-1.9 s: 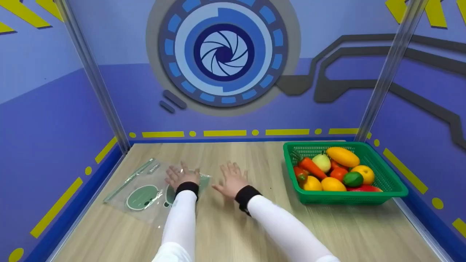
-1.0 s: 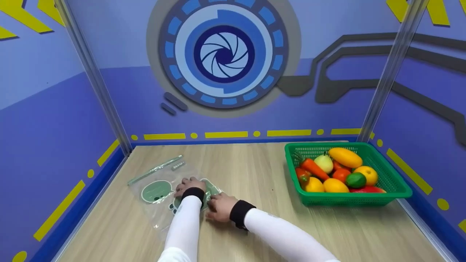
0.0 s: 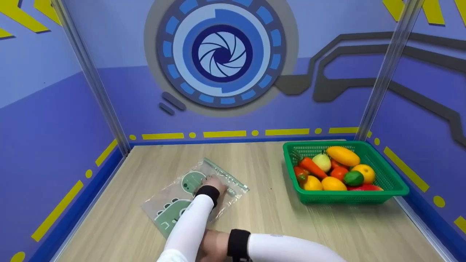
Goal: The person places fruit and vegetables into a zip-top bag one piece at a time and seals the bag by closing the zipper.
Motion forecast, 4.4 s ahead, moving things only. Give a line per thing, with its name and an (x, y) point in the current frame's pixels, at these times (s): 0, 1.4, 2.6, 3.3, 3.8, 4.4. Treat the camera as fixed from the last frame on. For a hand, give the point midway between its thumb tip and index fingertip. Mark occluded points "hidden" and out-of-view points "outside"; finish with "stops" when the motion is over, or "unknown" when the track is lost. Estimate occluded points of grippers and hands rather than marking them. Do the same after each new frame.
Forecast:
clear zip-top bag with green dinosaur print: (193, 200) (199, 204) (212, 196) (210, 193) stops
green plastic basket: (342, 172) (342, 172) (342, 172) (342, 172) (342, 173) (320, 178)
left hand: (223, 186) (239, 185) (227, 168) (227, 167) (227, 166) (230, 164)
right hand: (199, 254) (238, 192) (247, 190) (285, 181) (303, 197) (281, 202)

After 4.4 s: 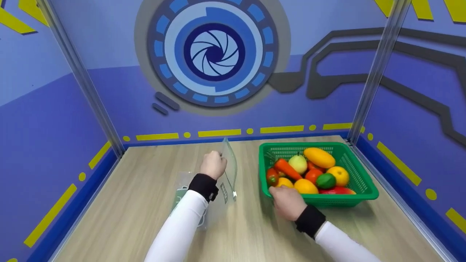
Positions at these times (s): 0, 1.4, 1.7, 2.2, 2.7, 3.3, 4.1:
green plastic basket: (315, 175) (279, 182) stops
orange carrot with green top: (286, 169) (286, 169) (286, 169) (286, 169) (250, 175) (255, 138) (243, 147)
right hand: (276, 199) (234, 206) (246, 181) (243, 170) (244, 177) (252, 136) (235, 146)

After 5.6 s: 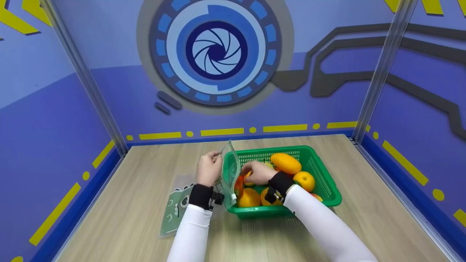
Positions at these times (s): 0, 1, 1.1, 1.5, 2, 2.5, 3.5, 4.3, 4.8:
red chili pepper: (239, 185) (244, 173) (247, 168) (256, 146) (245, 160) (229, 169) (197, 188) (189, 182) (189, 182)
right hand: (244, 180) (243, 176) (247, 170) (260, 145) (254, 155) (233, 168) (225, 176) stops

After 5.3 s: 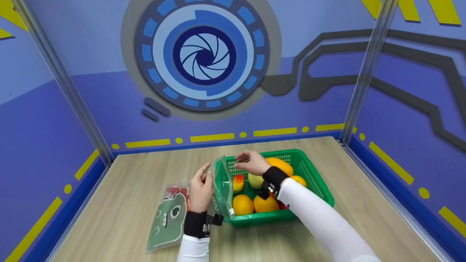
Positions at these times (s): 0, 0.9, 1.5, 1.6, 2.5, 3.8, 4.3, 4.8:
long yellow mango: (281, 166) (272, 166) (271, 165) (271, 165) (256, 157) hidden hidden hidden
left hand: (214, 169) (213, 169) (213, 169) (213, 170) (213, 169) (217, 169) (216, 169) (205, 176)
right hand: (238, 165) (270, 164) (277, 164) (276, 165) (255, 154) (210, 188) unknown

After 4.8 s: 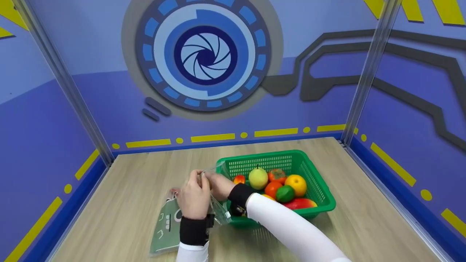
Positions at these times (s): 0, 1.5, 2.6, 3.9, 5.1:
right hand: (206, 189) (201, 191) (223, 170) (254, 176) (253, 179)

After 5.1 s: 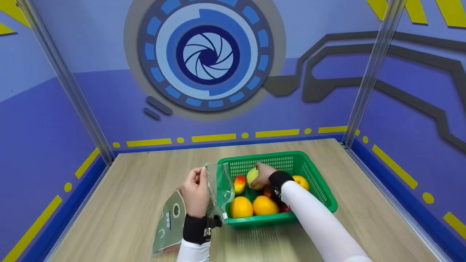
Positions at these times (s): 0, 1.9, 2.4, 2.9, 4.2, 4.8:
right hand: (254, 179) (207, 194) unknown

